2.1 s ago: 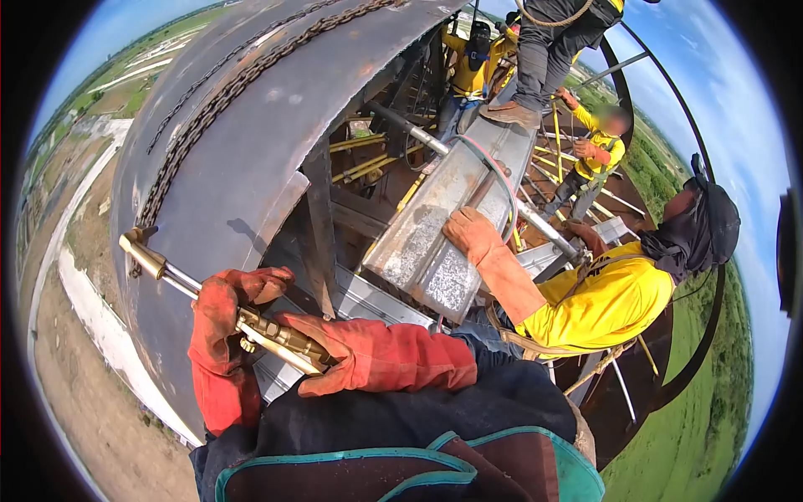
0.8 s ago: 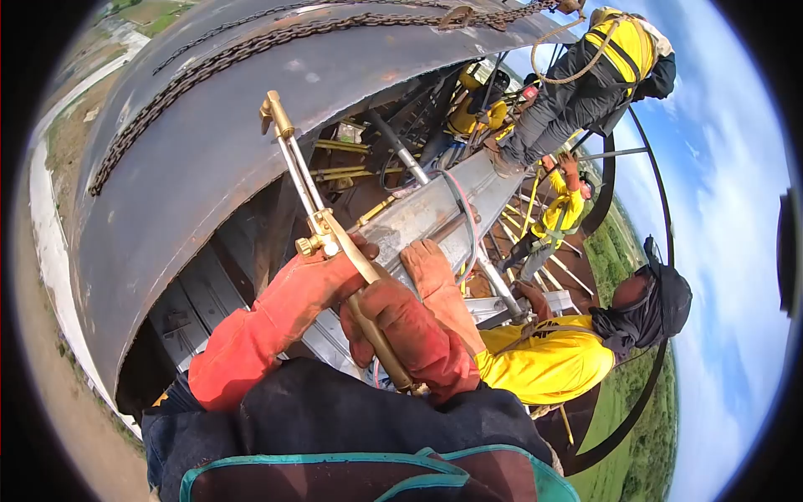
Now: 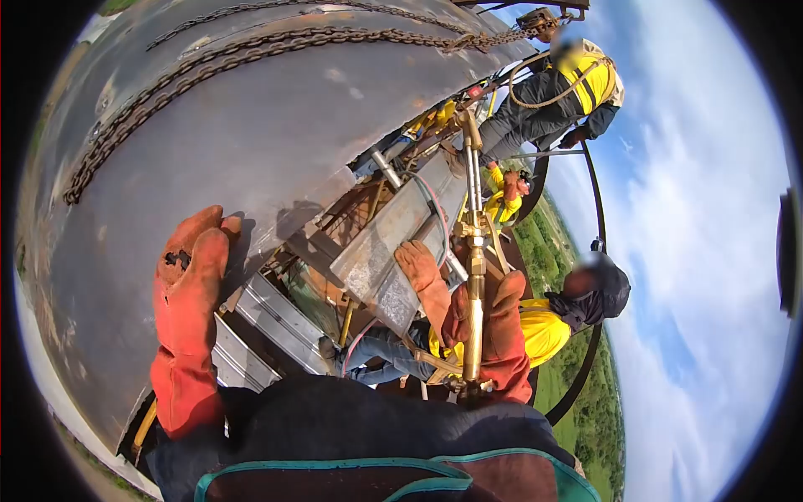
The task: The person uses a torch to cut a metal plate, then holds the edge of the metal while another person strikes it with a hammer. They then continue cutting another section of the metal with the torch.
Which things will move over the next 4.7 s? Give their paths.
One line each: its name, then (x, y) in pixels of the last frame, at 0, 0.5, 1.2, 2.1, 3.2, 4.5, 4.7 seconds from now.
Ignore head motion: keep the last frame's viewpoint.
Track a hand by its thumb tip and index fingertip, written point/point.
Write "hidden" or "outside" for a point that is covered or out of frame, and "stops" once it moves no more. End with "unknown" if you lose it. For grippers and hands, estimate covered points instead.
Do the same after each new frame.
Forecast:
brass cutting torch: (476, 238) (479, 222) (451, 199) (464, 211) (449, 255) stops
left hand: (223, 230)/(221, 216) (187, 251)/(180, 218) (178, 251)/(174, 229) (162, 241)/(165, 226) (288, 278)/(281, 279) (475, 263)/(463, 277) (474, 264)/(463, 277)
right hand: (508, 277)/(462, 245) (512, 254)/(463, 234) (496, 213)/(445, 211) (490, 226)/(458, 208) (500, 277)/(434, 263) (510, 276)/(435, 269) (513, 275)/(436, 273)

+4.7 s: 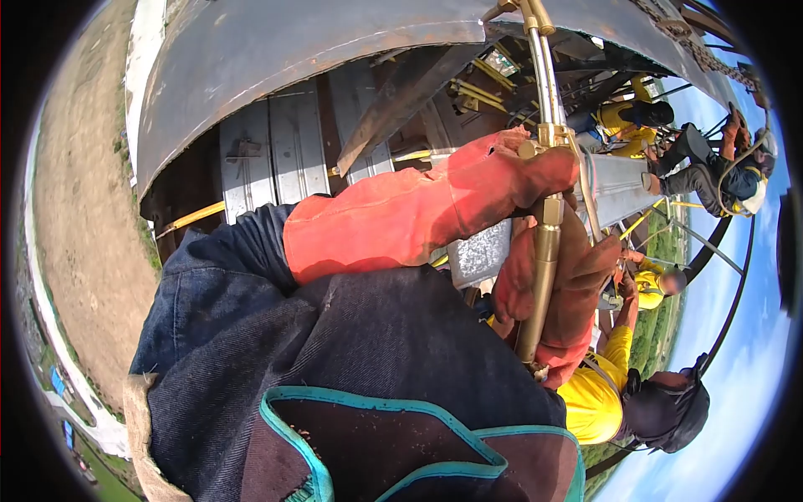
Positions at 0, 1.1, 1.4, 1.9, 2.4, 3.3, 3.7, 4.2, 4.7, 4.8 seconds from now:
left hand: (587, 188)/(562, 214) (579, 188)/(559, 211) (576, 190)/(556, 211) (576, 187)/(557, 208) (575, 181)/(559, 200) (585, 174)/(573, 193) (577, 181)/(566, 198) (571, 182)/(560, 198) stops
right hand: (636, 250)/(529, 190) (591, 236)/(530, 202) (586, 236)/(532, 203) (607, 232)/(532, 215) (590, 229)/(532, 216) (611, 232)/(532, 211) (588, 238)/(532, 201) (583, 240)/(530, 212) stops

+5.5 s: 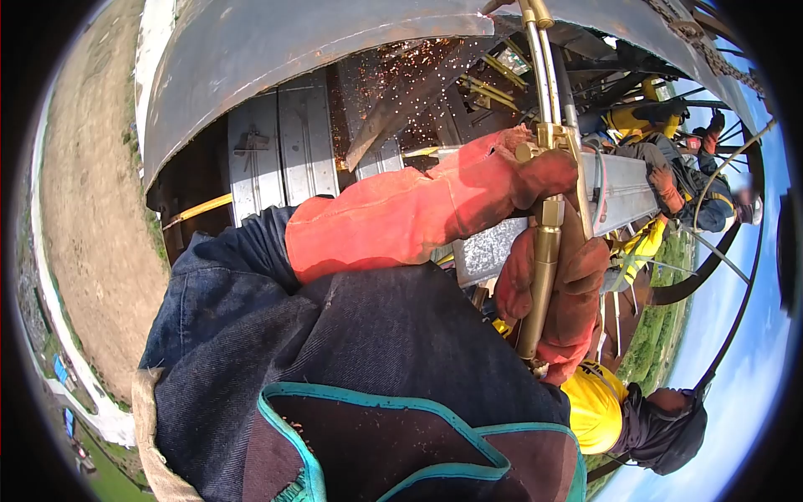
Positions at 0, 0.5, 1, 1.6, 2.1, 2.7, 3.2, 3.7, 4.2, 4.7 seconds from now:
brass cutting torch: (551, 161) (550, 162) (550, 158) (546, 166) (543, 166) (541, 166) (539, 167) stops
left hand: (580, 160)/(577, 179) (569, 168)/(566, 178) (574, 174)/(566, 184) (569, 180)/(559, 193) (570, 182)/(558, 193) (571, 182)/(560, 193) (568, 182)/(554, 195) (573, 184)/(553, 204) (563, 184)/(543, 195) (567, 184)/(545, 191)
right hand: (584, 234)/(532, 204) (578, 244)/(533, 238) (579, 239)/(540, 258) (572, 252)/(531, 244) (567, 253)/(527, 211) (565, 257)/(525, 221) (563, 257)/(523, 218) (565, 258)/(527, 224) (562, 252)/(520, 219) (578, 243)/(559, 283)

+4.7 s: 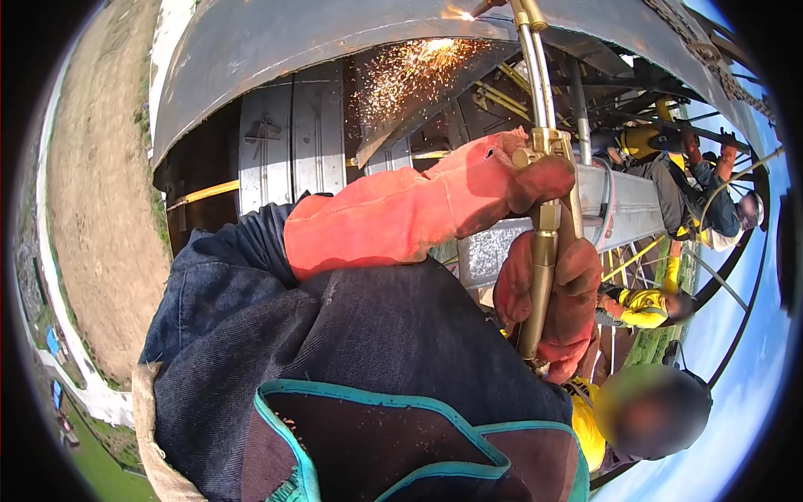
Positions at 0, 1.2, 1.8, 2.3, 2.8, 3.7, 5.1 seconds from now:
left hand: (575, 182)/(554, 189) (574, 179)/(558, 185) (577, 178)/(552, 190) (565, 179)/(553, 185) (571, 176)/(552, 186) (562, 173)/(552, 182) (568, 177)/(551, 185)
right hand: (583, 240)/(563, 278) (572, 240)/(554, 263) (566, 243)/(541, 255) (572, 239)/(558, 282) (568, 244)/(554, 277) (571, 239)/(558, 275) (563, 241)/(544, 260)

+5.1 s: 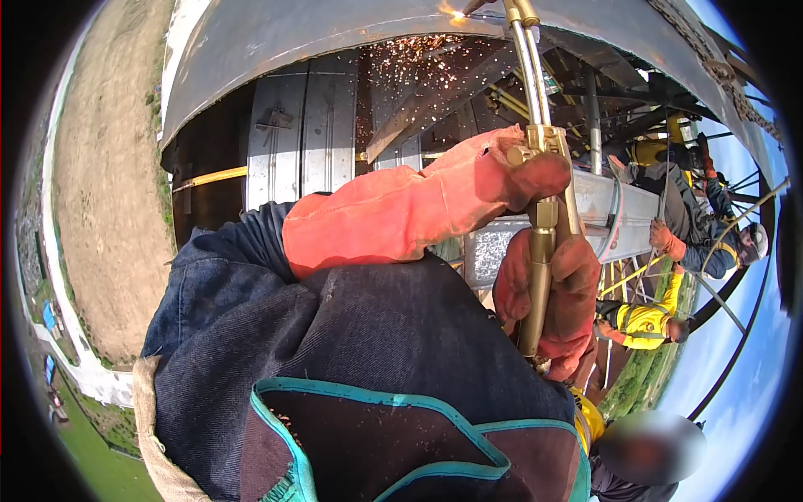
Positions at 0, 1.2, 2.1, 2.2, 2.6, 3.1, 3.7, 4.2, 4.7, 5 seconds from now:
brass cutting torch: (542, 161) (539, 164) (640, 218) (659, 245) (667, 280) (667, 249) (660, 232) (678, 249) (679, 270) (670, 291)
left hand: (570, 175)/(554, 184) (568, 174)/(553, 184) (604, 177)/(590, 196) (616, 196)/(598, 209) (617, 226)/(597, 235) (521, 184)/(502, 167) (455, 144)/(442, 131) (431, 140)/(413, 129) (430, 159)/(410, 146) (427, 167)/(413, 157)
right hand: (563, 239)/(543, 257) (566, 240)/(548, 260) (592, 270)/(553, 266) (609, 285)/(573, 285) (635, 272)/(608, 259) (646, 239)/(626, 224) (668, 248)/(648, 210) (685, 259)/(677, 235) (686, 278)/(677, 259) (683, 288)/(676, 276)

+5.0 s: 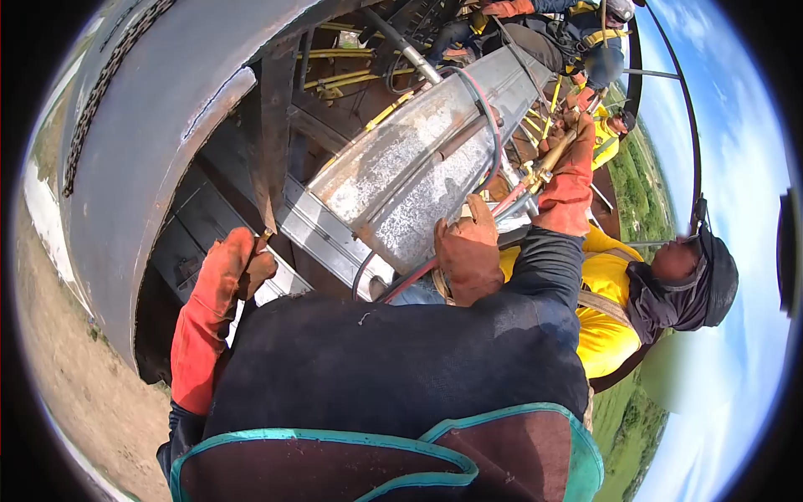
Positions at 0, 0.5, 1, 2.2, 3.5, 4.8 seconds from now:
brass cutting torch: (575, 131) (575, 146) (587, 166) hidden hidden hidden
left hand: (267, 261)/(254, 260) (285, 252)/(260, 258) (275, 270)/(258, 261) (75, 96)/(76, 81) (111, 42)/(112, 34) (114, 45)/(114, 41)
right hand: (587, 114)/(571, 109) (581, 127)/(573, 120) (445, 153)/(436, 139) (380, 184)/(371, 193) (382, 184)/(369, 185) (371, 193)/(359, 207)

